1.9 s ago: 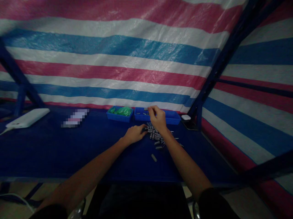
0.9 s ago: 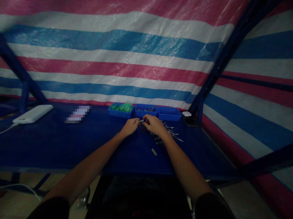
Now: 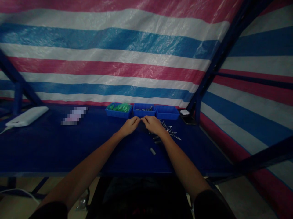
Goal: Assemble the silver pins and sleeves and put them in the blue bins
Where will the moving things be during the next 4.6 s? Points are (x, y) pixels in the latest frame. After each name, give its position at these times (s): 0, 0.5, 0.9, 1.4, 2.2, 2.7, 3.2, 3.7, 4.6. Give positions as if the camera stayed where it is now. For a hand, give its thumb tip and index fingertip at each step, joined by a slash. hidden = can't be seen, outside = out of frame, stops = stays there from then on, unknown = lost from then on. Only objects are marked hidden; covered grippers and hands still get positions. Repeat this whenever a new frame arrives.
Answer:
silver sleeve with pin: (141, 119) (140, 116) (149, 107) hidden hidden hidden hidden hidden hidden
silver sleeve with pin: hidden hidden hidden hidden hidden (146, 127) (139, 118) (151, 109) hidden
left hand: (140, 120)/(141, 123) (138, 116)/(138, 121) (146, 122)/(145, 120) (140, 116)/(140, 124) (139, 116)/(141, 123) (146, 128)/(146, 127) (136, 115)/(138, 115) (147, 127)/(147, 126) (141, 118)/(141, 118)
right hand: (142, 119)/(143, 123) (141, 120)/(140, 115) (150, 110)/(151, 107) (143, 123)/(141, 120) (142, 117)/(142, 116) (145, 116)/(145, 113) (141, 119)/(141, 120) (149, 109)/(149, 107) (143, 117)/(142, 120)

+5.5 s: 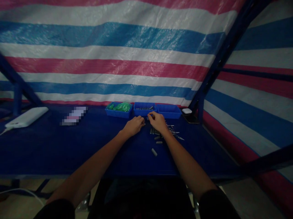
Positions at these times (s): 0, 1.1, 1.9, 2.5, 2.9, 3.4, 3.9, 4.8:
silver sleeve with pin: hidden hidden (143, 119) (153, 97) hidden hidden hidden hidden
silver sleeve with pin: hidden hidden hidden hidden (143, 120) (139, 119) (151, 98) hidden
left hand: (144, 125)/(145, 124) (148, 124)/(149, 121) (143, 116)/(142, 121) (153, 135)/(152, 129) (143, 126)/(145, 123) (139, 116)/(139, 117) (154, 135)/(155, 131) (139, 118)/(138, 117)
right hand: (149, 117)/(148, 117) (154, 111)/(155, 111) (145, 120)/(144, 120) (153, 101)/(155, 97) (145, 117)/(144, 115) (141, 121)/(140, 120) (150, 101)/(153, 98) (143, 123)/(140, 120)

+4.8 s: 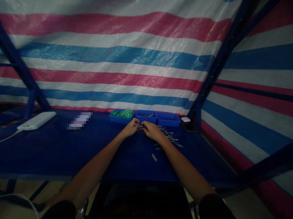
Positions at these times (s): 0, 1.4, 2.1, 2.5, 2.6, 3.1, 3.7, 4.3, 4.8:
left hand: (140, 125)/(139, 124) (155, 142)/(155, 141) (147, 125)/(149, 125) unknown
right hand: (143, 129)/(140, 126) (153, 120)/(155, 121) (146, 124)/(148, 129) (143, 126)/(147, 130) (143, 126)/(147, 130) (145, 124)/(147, 130) (149, 119)/(150, 129) (146, 125)/(145, 119) (144, 124)/(144, 124)

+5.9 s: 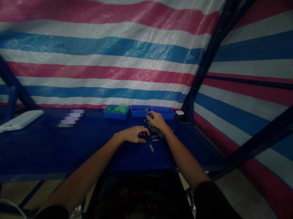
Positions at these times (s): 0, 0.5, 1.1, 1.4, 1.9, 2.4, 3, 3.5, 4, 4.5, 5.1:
silver sleeve: (152, 148) (152, 148) (137, 119) (136, 119) (148, 101) hidden hidden hidden hidden hidden hidden
silver sleeve with pin: hidden hidden hidden hidden hidden (136, 117) (138, 117) (156, 99) hidden hidden hidden
silver sleeve with pin: hidden hidden hidden hidden hidden hidden hidden hidden hidden (138, 125) (148, 109)
left hand: (145, 143)/(150, 139) (146, 153)/(153, 148) (135, 119)/(135, 123) (135, 116)/(136, 122) (143, 123)/(145, 119) (135, 116)/(136, 120) (138, 117)/(138, 119) (145, 122)/(147, 123) (143, 127)/(145, 126) (138, 125)/(137, 125) (141, 119)/(143, 121)
right hand: (147, 116)/(147, 114) (144, 117)/(144, 117) (140, 118)/(138, 117) (138, 120)/(138, 121) (151, 103)/(152, 99) (141, 120)/(138, 113) (139, 118)/(139, 118) (153, 102)/(153, 98) (151, 115)/(149, 113) (141, 121)/(139, 119) (149, 109)/(147, 109)

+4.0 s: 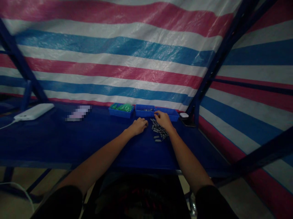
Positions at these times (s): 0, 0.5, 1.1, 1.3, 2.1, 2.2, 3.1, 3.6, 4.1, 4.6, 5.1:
silver sleeve with pin: hidden (141, 124) (153, 109) (158, 97) hidden hidden hidden hidden hidden hidden hidden
left hand: (146, 126)/(148, 126) (141, 124)/(140, 124) (145, 118)/(146, 120) (154, 127)/(155, 124) (158, 125)/(157, 124) (155, 126)/(156, 125) (162, 149)/(167, 145) (160, 148)/(164, 147) (158, 135)/(160, 136) (140, 115)/(141, 114) (142, 117)/(143, 118)
right hand: (154, 115)/(153, 113) (145, 121)/(143, 119) (153, 109)/(151, 109) (157, 101)/(157, 99) (156, 128)/(156, 121) (154, 127)/(153, 122) (159, 113)/(151, 119) (147, 117)/(144, 121) (146, 118)/(142, 124) (145, 121)/(143, 120) (148, 117)/(147, 120)

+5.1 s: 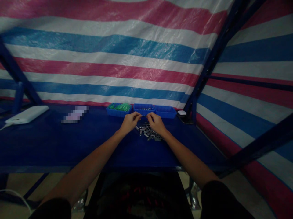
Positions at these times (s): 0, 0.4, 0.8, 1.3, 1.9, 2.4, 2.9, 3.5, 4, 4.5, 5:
thin silver pin: (144, 116) (164, 109) hidden hidden hidden hidden hidden hidden hidden hidden hidden
silver sleeve with pin: hidden hidden hidden hidden hidden hidden hidden hidden (139, 130) (139, 121) (147, 111)
left hand: (141, 116)/(142, 117) (142, 122)/(141, 123) (141, 124)/(141, 123) (135, 123)/(138, 122) (136, 125)/(138, 126) (142, 118)/(143, 119) (142, 116)/(142, 119) (141, 114)/(142, 116) (137, 133)/(139, 131) (139, 117)/(141, 118) (139, 122)/(144, 123)
right hand: (147, 116)/(146, 118) (160, 107)/(159, 107) (166, 109)/(171, 107) (149, 118)/(150, 114) (147, 120)/(147, 118) (144, 122)/(143, 119) (145, 120)/(144, 120) (144, 120)/(143, 121) (167, 111)/(170, 108) (141, 124)/(140, 119) (150, 113)/(149, 112)

